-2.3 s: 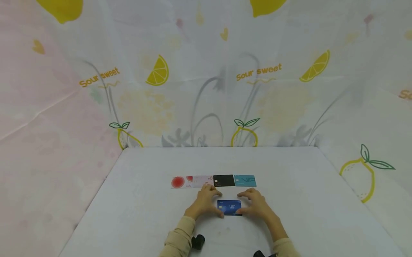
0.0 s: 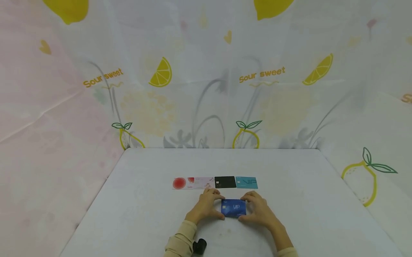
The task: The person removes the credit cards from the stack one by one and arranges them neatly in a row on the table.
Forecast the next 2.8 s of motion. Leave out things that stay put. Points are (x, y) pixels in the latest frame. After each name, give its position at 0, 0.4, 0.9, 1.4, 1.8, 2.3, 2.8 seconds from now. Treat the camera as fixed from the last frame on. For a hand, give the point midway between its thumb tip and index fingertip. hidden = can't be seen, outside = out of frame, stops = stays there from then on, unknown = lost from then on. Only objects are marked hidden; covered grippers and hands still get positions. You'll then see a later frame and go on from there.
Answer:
dark blue VIP card: (234, 208) (240, 204) (249, 195) (258, 188) (263, 183) (268, 179) (269, 178)
left hand: (223, 209) (227, 206) (236, 197) (244, 190) (249, 186) (255, 180) (257, 179)
right hand: (236, 210) (243, 206) (251, 197) (260, 189) (265, 185) (270, 180) (272, 180)

